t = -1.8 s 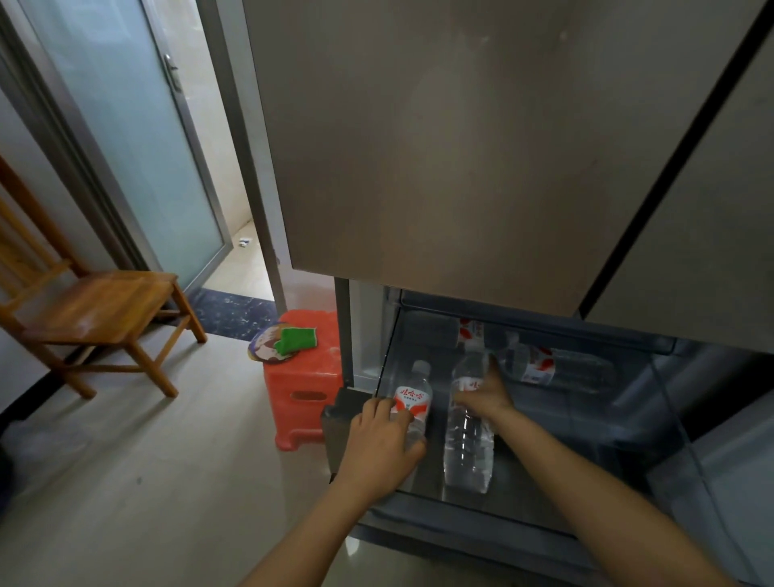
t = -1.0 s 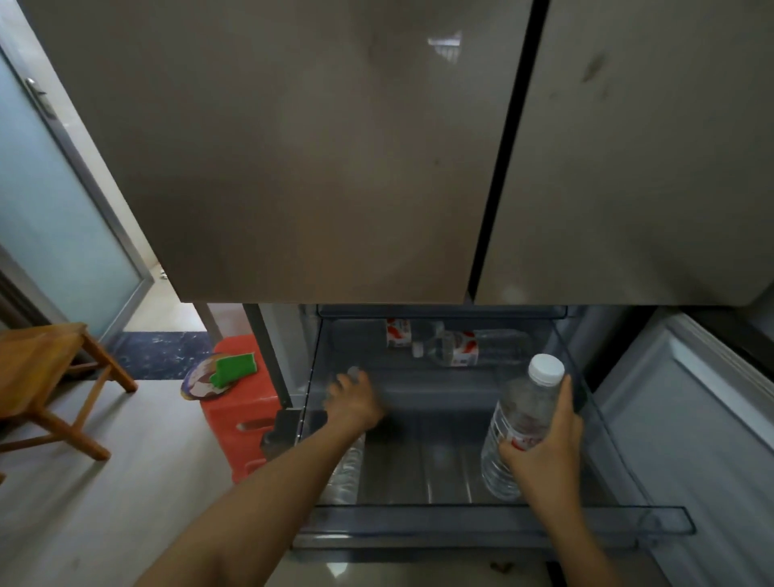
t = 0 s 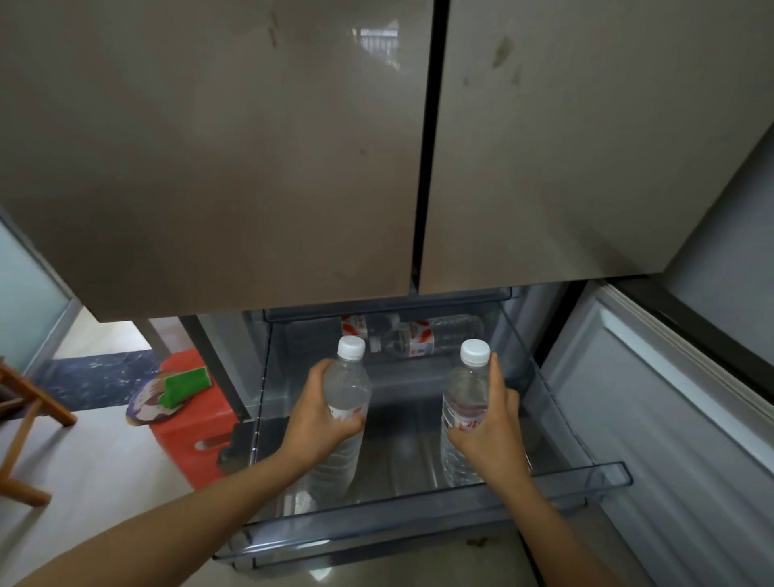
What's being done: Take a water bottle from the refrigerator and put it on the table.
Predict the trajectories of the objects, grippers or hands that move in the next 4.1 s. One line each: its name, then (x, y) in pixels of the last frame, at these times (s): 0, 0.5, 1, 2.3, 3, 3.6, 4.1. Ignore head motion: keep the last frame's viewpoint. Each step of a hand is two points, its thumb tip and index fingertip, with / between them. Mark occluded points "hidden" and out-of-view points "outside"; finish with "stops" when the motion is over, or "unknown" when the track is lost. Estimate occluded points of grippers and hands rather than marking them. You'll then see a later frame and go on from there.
clear water bottle with red and white label: (467, 415) (419, 394) (177, 358) outside hidden hidden hidden
clear water bottle with red and white label: (340, 420) (300, 375) outside hidden hidden hidden hidden
left hand: (366, 417)/(339, 358) (340, 400)/(278, 318) (22, 476)/outside unknown
right hand: (445, 430)/(487, 349) (406, 413)/(424, 328) (186, 415)/(146, 286) outside unknown

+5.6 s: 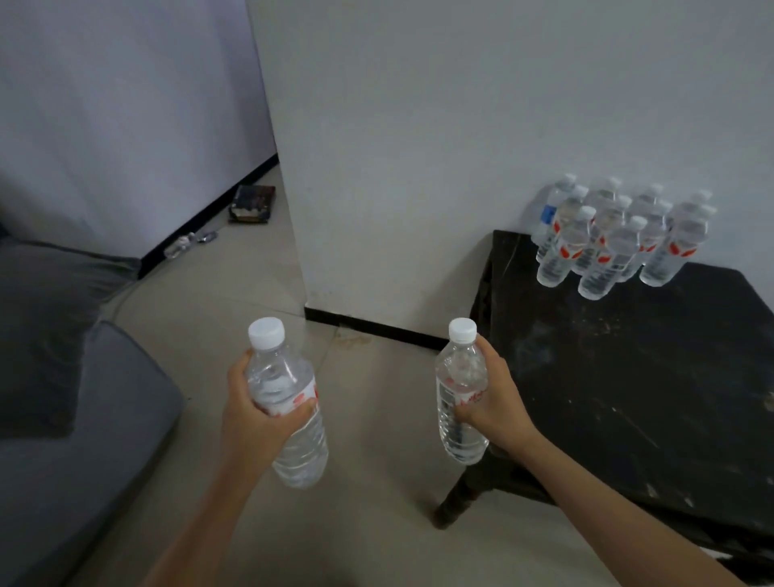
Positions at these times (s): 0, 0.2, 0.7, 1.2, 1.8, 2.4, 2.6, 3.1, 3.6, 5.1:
clear water bottle with red and white label: (462, 393) (460, 367) (460, 289) (497, 290) (606, 316) (669, 320) (707, 315) (731, 323) (739, 303) (695, 278)
clear water bottle with red and white label: (287, 404) (304, 366) (348, 245) (407, 241) (523, 249) (634, 256) (666, 257) (680, 263) (660, 273) (656, 280)
left hand: (316, 405)/(263, 353) (332, 360)/(289, 321) (362, 232)/(343, 208) (418, 235)/(412, 202) (540, 249)/(545, 212) (648, 252)/(660, 218) (677, 252)/(688, 216) (697, 257)/(698, 230) (681, 265)/(673, 242) (691, 256)/(702, 207)
right hand: (447, 409)/(465, 334) (445, 377)/(465, 309) (444, 287)/(466, 243) (485, 287)/(515, 244) (589, 304)/(642, 277) (647, 306)/(718, 287) (678, 300)/(770, 284) (705, 303)/outside (721, 282)/outside (697, 284)/(760, 272)

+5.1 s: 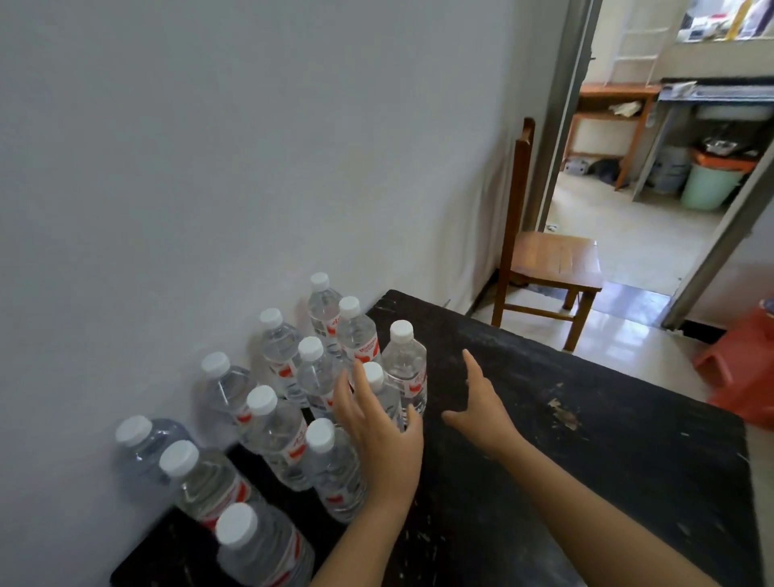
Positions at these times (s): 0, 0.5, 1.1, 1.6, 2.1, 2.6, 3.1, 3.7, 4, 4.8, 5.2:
left hand: (414, 405)/(366, 353) (336, 480)/(280, 416) outside/(228, 504) outside unknown
right hand: (442, 412)/(464, 343) (446, 482)/(453, 404) outside unknown

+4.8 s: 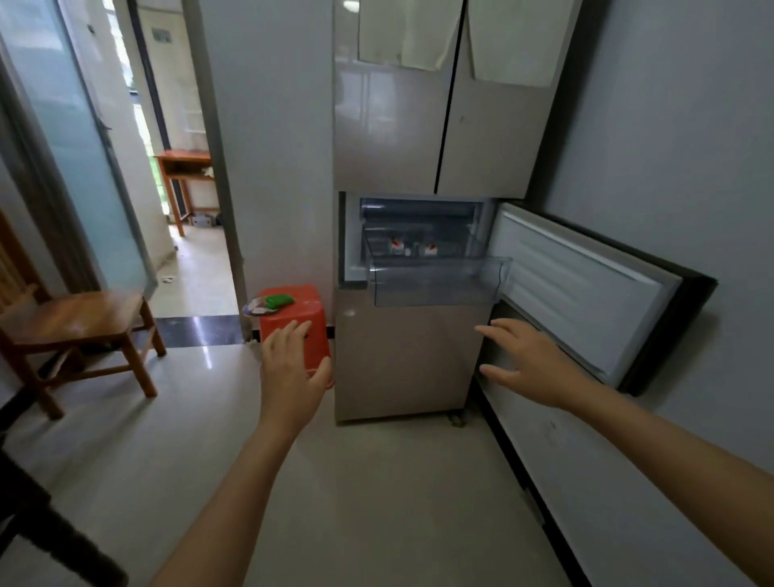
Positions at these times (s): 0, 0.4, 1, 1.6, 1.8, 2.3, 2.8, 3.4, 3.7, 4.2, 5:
clear water bottle with red and white label: (435, 251) (435, 251) (435, 251) (435, 251) (435, 251) (435, 251) (437, 253) (438, 251) (455, 245) (464, 259) (466, 261)
left hand: (326, 356)/(308, 324) (419, 324)/(400, 305) (431, 313)/(415, 302) (406, 245)/(400, 235) (403, 244)/(398, 238) (402, 251)/(391, 257) (400, 249)/(390, 258) (405, 244)/(392, 254) (408, 255)/(403, 250) (410, 254)/(408, 240) (400, 266)/(399, 254)
right hand: (477, 363)/(475, 320) (512, 334)/(511, 305) (513, 295)/(508, 277) (456, 253)/(455, 241) (449, 251)/(449, 242) (433, 256)/(428, 245) (429, 255)/(416, 243) (436, 252)/(427, 241) (450, 243)/(456, 227) (458, 252)/(468, 238) (458, 255)/(470, 240)

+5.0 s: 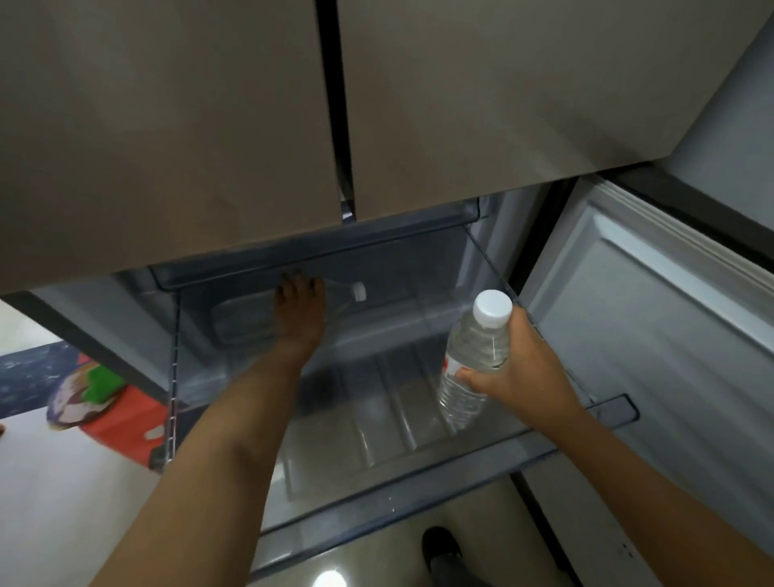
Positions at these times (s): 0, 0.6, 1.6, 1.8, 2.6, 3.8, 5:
clear water bottle with red and white label: (473, 361) (468, 363) outside outside outside hidden hidden
clear water bottle with red and white label: (288, 310) (325, 360) hidden hidden hidden hidden hidden
left hand: (312, 334)/(305, 300) (340, 377)/(338, 308) unknown
right hand: (453, 374)/(482, 308) (452, 376)/(478, 308) outside unknown

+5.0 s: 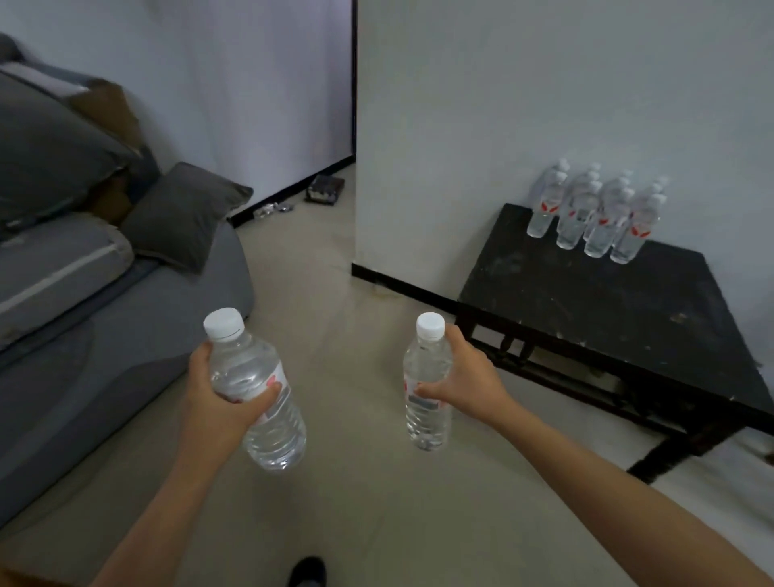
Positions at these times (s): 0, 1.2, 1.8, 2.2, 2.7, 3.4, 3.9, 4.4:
clear water bottle with red and white label: (428, 382) (434, 215) (442, 198) (470, 217) (536, 222) (584, 220) stops
clear water bottle with red and white label: (255, 391) (350, 188) (394, 162) (432, 178) (502, 189) (551, 206) (550, 211) (550, 212)
left hand: (280, 387)/(230, 335) (365, 184)/(345, 163) (401, 163)/(399, 143) (438, 182)/(443, 165) (508, 198)/(515, 176) (556, 218)/(561, 193) (553, 222)/(557, 200) (548, 222)/(558, 202)
right hand: (410, 386)/(429, 326) (424, 211)/(444, 191) (435, 196)/(458, 184) (465, 214)/(496, 207) (529, 220)/(559, 214) (575, 217)/(603, 213) (572, 219)/(602, 216) (570, 219)/(612, 215)

